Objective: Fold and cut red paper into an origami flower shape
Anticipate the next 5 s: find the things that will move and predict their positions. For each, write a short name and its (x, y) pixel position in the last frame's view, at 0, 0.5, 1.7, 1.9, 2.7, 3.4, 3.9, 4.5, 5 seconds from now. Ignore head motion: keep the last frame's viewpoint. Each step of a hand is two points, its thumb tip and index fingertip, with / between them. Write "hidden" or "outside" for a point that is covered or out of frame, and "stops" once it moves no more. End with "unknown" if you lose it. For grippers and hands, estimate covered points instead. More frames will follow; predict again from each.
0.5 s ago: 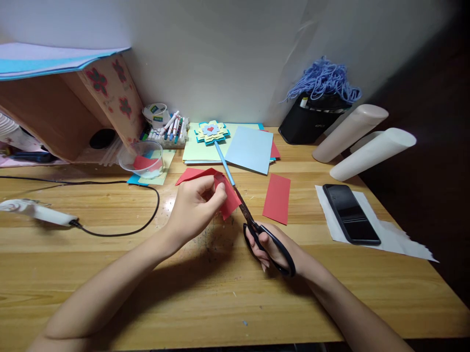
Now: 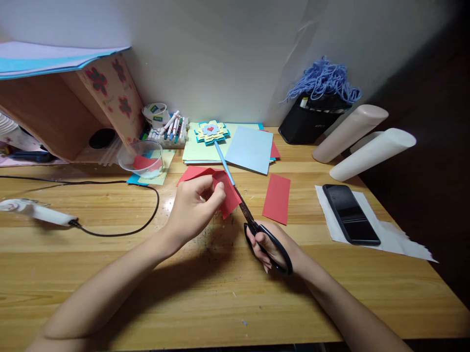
folded red origami paper: (218, 180) (220, 181) (221, 183) (222, 184) (223, 186) stops
left hand: (223, 186)/(215, 205) (225, 188)/(215, 207) (228, 190)/(222, 207) (229, 191)/(224, 209) (229, 193)/(222, 211) (232, 195)/(225, 213) stops

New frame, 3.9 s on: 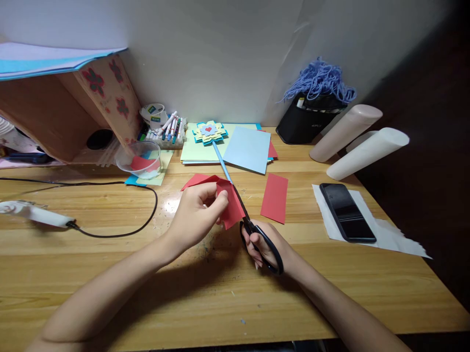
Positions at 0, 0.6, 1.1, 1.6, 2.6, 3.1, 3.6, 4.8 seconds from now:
black scissors: (248, 226) (251, 225) (251, 226) (248, 224) (249, 224) (249, 226) (248, 227) (295, 191)
left hand: (229, 194)/(222, 212) (230, 196)/(223, 214) (229, 195)/(224, 213) (226, 193)/(221, 211) (228, 194)/(225, 211) (231, 195)/(225, 214) (227, 193)/(222, 213) (215, 192)/(217, 187)
right hand: (252, 236)/(246, 242) (259, 232)/(246, 240) (255, 236)/(247, 241) (252, 236)/(246, 241) (250, 237)/(246, 242) (248, 240)/(246, 244) (248, 241)/(248, 244) (277, 190)/(290, 200)

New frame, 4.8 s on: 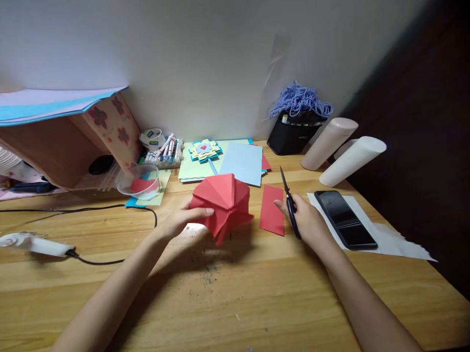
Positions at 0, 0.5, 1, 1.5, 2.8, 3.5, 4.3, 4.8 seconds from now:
folded red origami paper: (223, 204) (222, 262) (256, 202) (248, 205) (215, 190) (218, 196) stops
black scissors: (290, 202) (260, 220) (288, 213) (279, 220) (246, 236) stops
left hand: (212, 210)/(214, 205) (221, 245)/(222, 246) (247, 224)/(246, 240) (245, 223)/(245, 222) (217, 199)/(218, 195) (222, 205)/(223, 203) (223, 206)/(225, 202) (223, 206)/(224, 199)
right hand: (273, 203)/(287, 211) (245, 244)/(253, 233) (265, 210)/(268, 202) (250, 222)/(254, 209) (258, 228)/(241, 260) (261, 228)/(245, 255) (256, 230)/(247, 253) (254, 232)/(247, 254)

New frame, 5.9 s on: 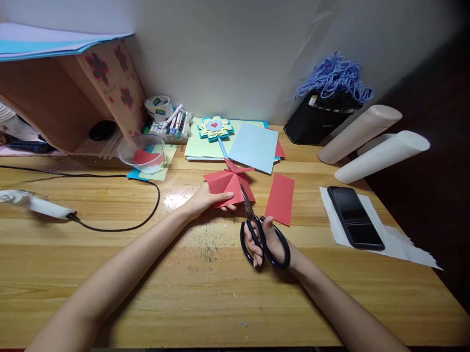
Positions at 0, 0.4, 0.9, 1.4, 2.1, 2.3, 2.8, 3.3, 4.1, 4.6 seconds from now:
folded red origami paper: (230, 185) (229, 184) (231, 186) (231, 187) (232, 188) (232, 189) (231, 188) (230, 181) (216, 200) (236, 237)
black scissors: (252, 217) (251, 217) (252, 216) (252, 216) (254, 217) (254, 217) (254, 217) (254, 217) (326, 200) (294, 221)
left hand: (234, 195)/(234, 193) (234, 196)/(235, 193) (235, 200)/(236, 196) (235, 200)/(236, 195) (235, 203)/(238, 199) (236, 204)/(239, 200) (236, 203)/(238, 200) (231, 189)/(235, 184) (213, 188)/(208, 186) (249, 221)/(258, 186)
right hand: (269, 217)/(248, 239) (261, 218)/(248, 237) (266, 216)/(247, 237) (270, 216)/(248, 236) (267, 219)/(249, 237) (267, 219)/(249, 237) (259, 219)/(248, 235) (269, 224)/(249, 237) (281, 199)/(294, 202) (260, 230)/(273, 228)

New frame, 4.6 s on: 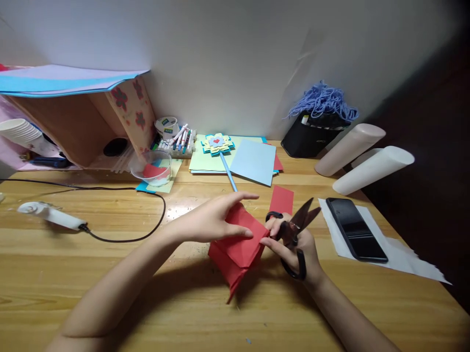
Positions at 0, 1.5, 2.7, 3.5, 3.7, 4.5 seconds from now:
folded red origami paper: (239, 246) (214, 192) (226, 193) stops
black scissors: (292, 231) (262, 227) (265, 234) (262, 235) stops
left hand: (250, 230)/(258, 197) (219, 204)/(221, 206) (234, 201)/(228, 219) (231, 199)/(224, 214) stops
right hand: (261, 239)/(274, 238) (249, 245)/(267, 238) (278, 242)/(261, 254) (279, 235)/(257, 257) (277, 236)/(257, 254) (267, 238)/(256, 255)

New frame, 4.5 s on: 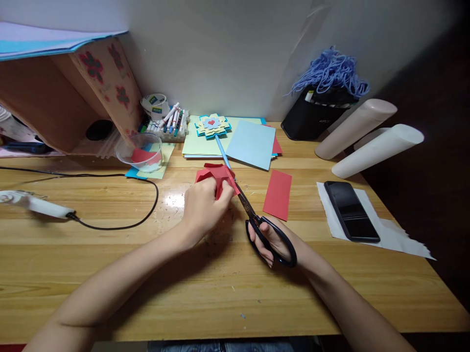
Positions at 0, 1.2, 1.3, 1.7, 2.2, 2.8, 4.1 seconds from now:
black scissors: (255, 220) (252, 214) (252, 210) (246, 206) stops
right hand: (263, 223)/(251, 240) (264, 219)/(246, 232) (265, 214)/(246, 228) (253, 211)/(243, 223) (252, 214)/(243, 225) (258, 214)/(244, 225) (257, 215)/(245, 227)

